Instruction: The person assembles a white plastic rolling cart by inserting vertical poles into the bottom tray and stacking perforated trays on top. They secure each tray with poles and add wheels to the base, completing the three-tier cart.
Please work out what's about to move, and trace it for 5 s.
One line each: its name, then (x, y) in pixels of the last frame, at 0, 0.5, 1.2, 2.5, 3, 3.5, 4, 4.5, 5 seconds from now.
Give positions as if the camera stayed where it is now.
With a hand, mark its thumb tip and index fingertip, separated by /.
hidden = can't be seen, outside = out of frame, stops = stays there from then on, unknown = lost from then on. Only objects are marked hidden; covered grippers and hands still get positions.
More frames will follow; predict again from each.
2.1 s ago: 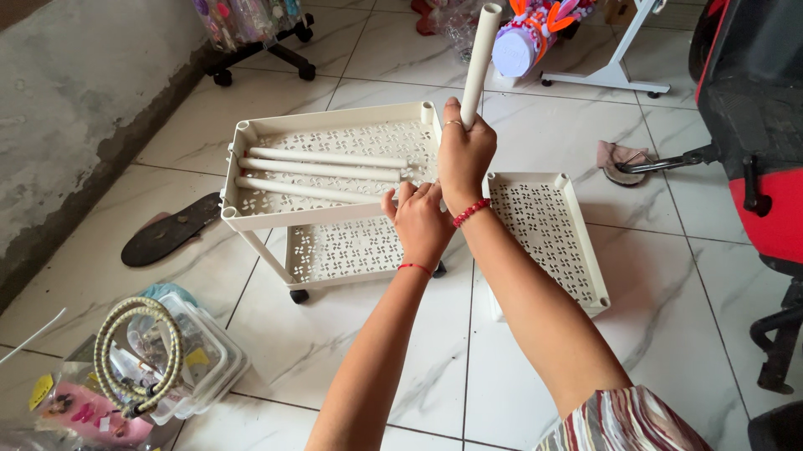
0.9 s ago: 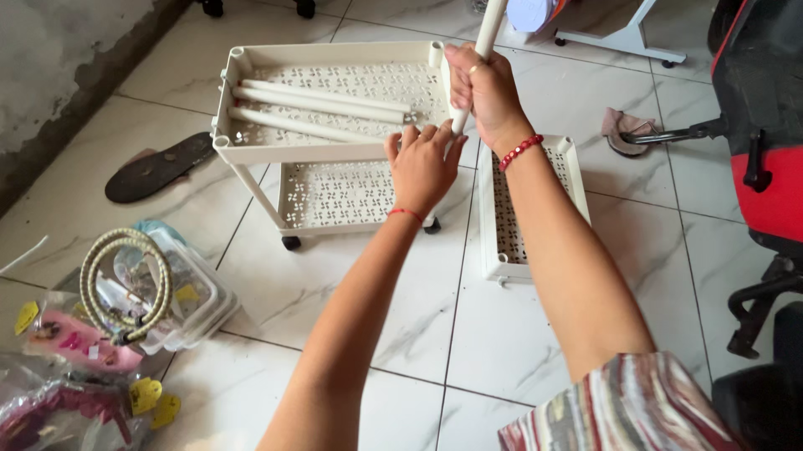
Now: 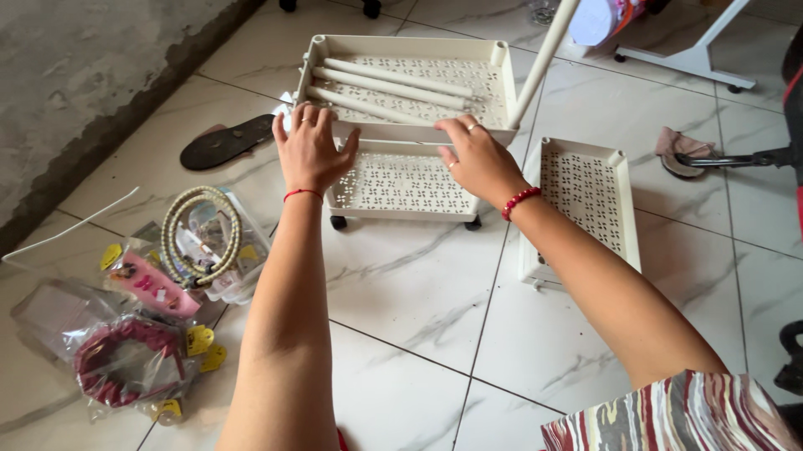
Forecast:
white plastic rolling cart: (404, 123) (419, 127) (453, 133) (456, 115) (469, 109) (468, 108) (468, 104) (464, 101) (461, 95)
white plastic pole: (370, 109) (370, 109) (370, 109) (527, 27) (556, 43) (533, 39) (510, 31) (508, 7) (503, 5)
left hand: (355, 131)/(333, 120) (374, 146)/(350, 137) (413, 172)/(381, 147) (475, 163)/(449, 143) (485, 159)/(475, 144) (485, 155)/(470, 142) (481, 153)/(467, 143) (482, 147)/(466, 140) (485, 148)/(467, 145)
right hand: (440, 150)/(439, 129) (478, 142)/(477, 127) (515, 118)/(520, 119) (524, 43)/(526, 30) (560, 33)/(552, 28) (517, 56)/(516, 46) (491, 70)/(487, 66) (482, 27)/(483, 59) (476, 44)/(499, 81)

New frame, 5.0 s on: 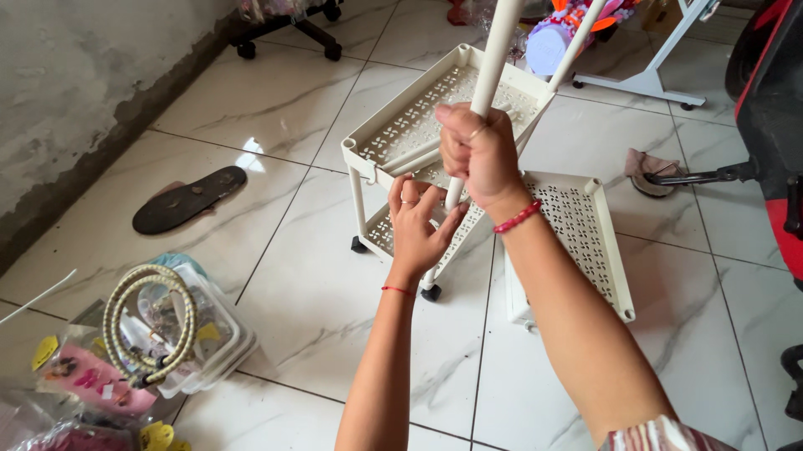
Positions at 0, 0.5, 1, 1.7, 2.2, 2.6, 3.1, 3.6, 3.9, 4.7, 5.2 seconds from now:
white plastic rolling cart: (434, 153) (439, 147) (442, 149) (437, 149) (436, 152) (433, 157) (432, 161) (435, 164) stops
white plastic pole: (484, 90) (498, 85) (525, 113) (528, 94) (526, 103) (533, 122) (514, 142) (633, 124) stops
left hand: (465, 208)/(445, 205) (468, 207)/(449, 202) (470, 210)/(450, 204) (473, 211)/(452, 209) (472, 212)/(452, 208) (471, 212)/(452, 208) (456, 221)/(445, 197) (370, 187)/(365, 166) (376, 193)/(368, 171) (411, 209)/(408, 202) (418, 202)/(396, 191)
right hand: (448, 108)/(477, 146) (452, 128)/(487, 144) (475, 65)/(473, 86) (468, 60)/(495, 108) (470, 91)/(514, 113) (474, 89)/(517, 111) (445, 140)/(454, 167) (447, 222)/(457, 206) (456, 226)/(466, 211) (502, 216)/(501, 194) (499, 204)/(518, 203)

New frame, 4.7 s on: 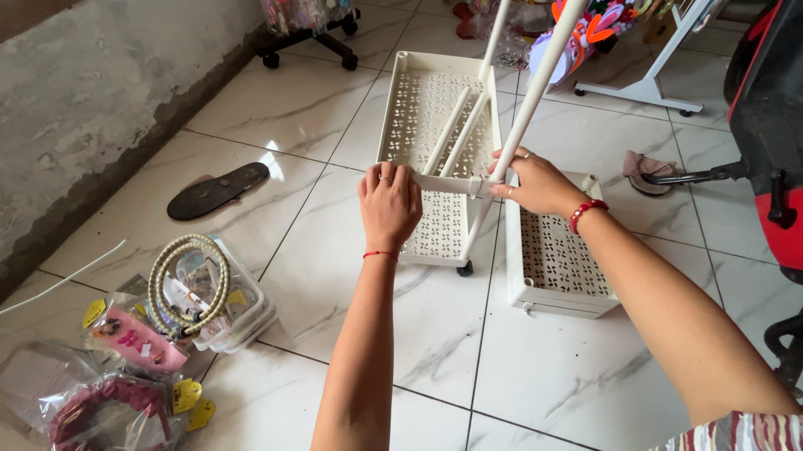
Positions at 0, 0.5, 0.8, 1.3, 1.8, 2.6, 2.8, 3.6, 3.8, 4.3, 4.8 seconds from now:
white plastic rolling cart: (439, 150) (436, 147) (434, 141) (436, 140) (443, 151) (438, 145) (438, 144) (431, 148) (430, 150) (429, 151) (418, 151)
white plastic pole: (464, 134) (464, 134) (464, 134) (464, 134) (464, 134) (477, 77) (495, 66) (447, 122) (445, 127) (432, 147) (426, 147)
left hand: (412, 182)/(410, 176) (418, 175)/(399, 167) (422, 176)/(401, 169) (459, 177)/(438, 181) (473, 184)/(457, 189) (467, 189)/(459, 186) (468, 188)/(458, 185) (466, 200)/(451, 187) (464, 199)/(453, 186) (461, 198)/(454, 185) (464, 190)/(452, 186)
right hand: (492, 192)/(492, 173) (490, 181)/(508, 182) (476, 165)/(484, 168) (497, 156)/(501, 155) (511, 153)/(514, 155) (512, 115)/(503, 114) (510, 126)/(502, 109) (461, 124)/(466, 119) (456, 128)/(463, 123) (445, 156)/(450, 148) (471, 68)/(472, 96)

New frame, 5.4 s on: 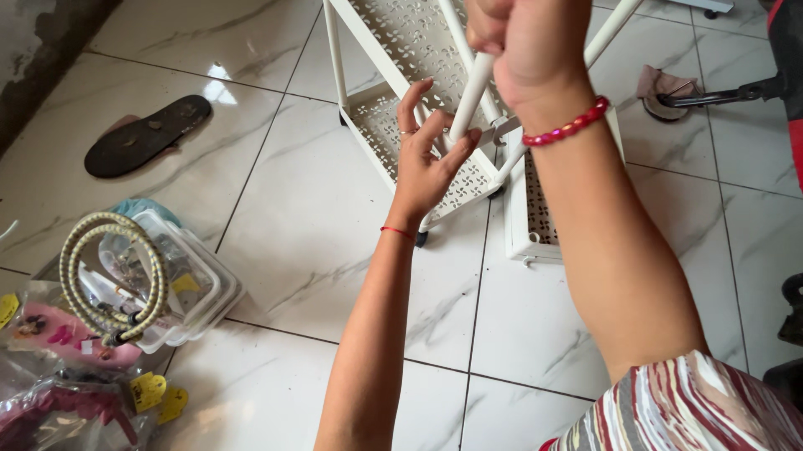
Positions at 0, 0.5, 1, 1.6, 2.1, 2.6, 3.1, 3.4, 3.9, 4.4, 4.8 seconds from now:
white plastic rolling cart: (414, 85) (419, 82) (424, 77) (431, 75) (430, 72) (433, 74) (435, 74) (433, 69) (436, 65) (445, 76) (446, 81)
white plastic pole: (479, 73) (489, 71) (508, 48) (523, 35) outside outside outside outside hidden outside outside
left hand: (477, 137)/(461, 136) (477, 138)/(461, 139) (478, 136)/(464, 137) (478, 136)/(466, 135) (477, 134)/(460, 136) (474, 135)/(461, 134) (478, 136)/(461, 137) (474, 133)/(460, 133) (473, 133)/(459, 133) (470, 151)/(460, 125) (407, 121)/(435, 94)
right hand: outside/(529, 23) outside/(547, 28) outside outside outside outside outside outside outside outside (452, 124)/(466, 117)

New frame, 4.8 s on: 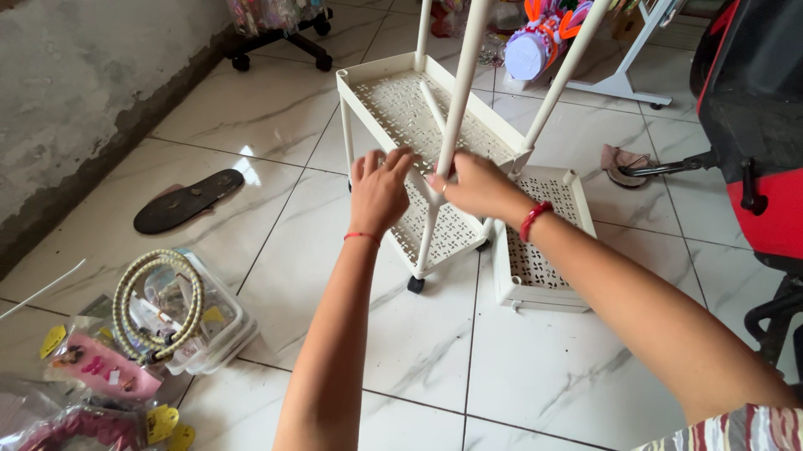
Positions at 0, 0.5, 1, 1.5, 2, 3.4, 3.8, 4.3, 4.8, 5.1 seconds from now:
white plastic rolling cart: (424, 148) (423, 155) (417, 159) (422, 162) (419, 164) (403, 176) (413, 172) (413, 173) (412, 165) (410, 163)
left hand: (396, 179)/(417, 158) (414, 192)/(402, 152) (427, 188)/(417, 163) (421, 173)/(408, 160) (440, 173)/(426, 167) (428, 181)/(412, 183) (426, 176)/(395, 191) (424, 162)/(396, 176) (412, 161)/(398, 163) (411, 162)/(399, 162)
right hand: (429, 178)/(440, 173) (428, 200)/(442, 190) (462, 204)/(470, 193) (480, 206)/(481, 193) (489, 187)/(524, 160) (470, 179)/(465, 169) (479, 168)/(479, 165) (469, 151)/(475, 157) (448, 144)/(453, 142) (444, 148)/(447, 114)

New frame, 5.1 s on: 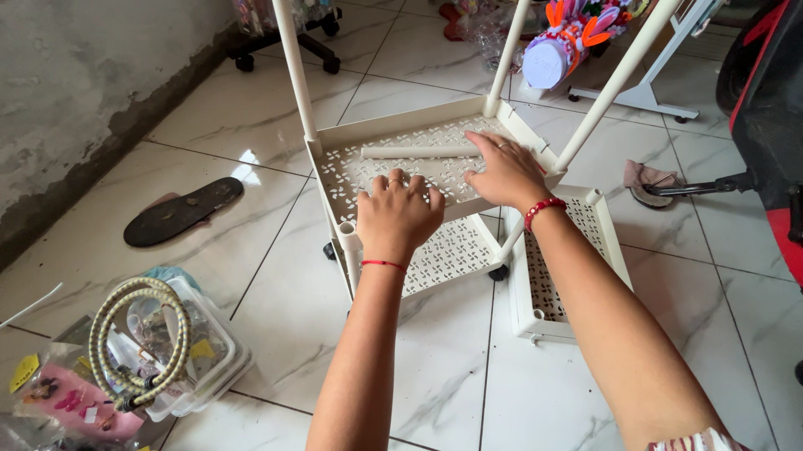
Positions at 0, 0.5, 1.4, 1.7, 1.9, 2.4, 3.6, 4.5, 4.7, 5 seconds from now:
white plastic rolling cart: (429, 190) (429, 193) (417, 211) (419, 212) (420, 209) (420, 205) (412, 206) (421, 202) (420, 195) (418, 192)
white plastic pole: (433, 152) (436, 160) (446, 131) (432, 139) (424, 147) (406, 157) (347, 160) (354, 202) (357, 172) (353, 153)
left hand: (431, 190)/(416, 188) (429, 191)/(415, 190) (367, 210)/(366, 199) (370, 241)/(352, 230) (378, 236)/(354, 226) (392, 234)/(365, 224) (369, 233)/(367, 223) (381, 217)/(370, 215) (384, 220)/(371, 216) (379, 224)/(371, 223)
right hand: (466, 172)/(470, 133) (469, 171)/(472, 153) (440, 120)/(433, 130) (419, 133)/(420, 127) (415, 128)/(413, 126) (413, 119)/(403, 121) (334, 152)/(347, 148) (342, 82)/(355, 124) (342, 77)/(356, 123) (328, 90)/(357, 137)

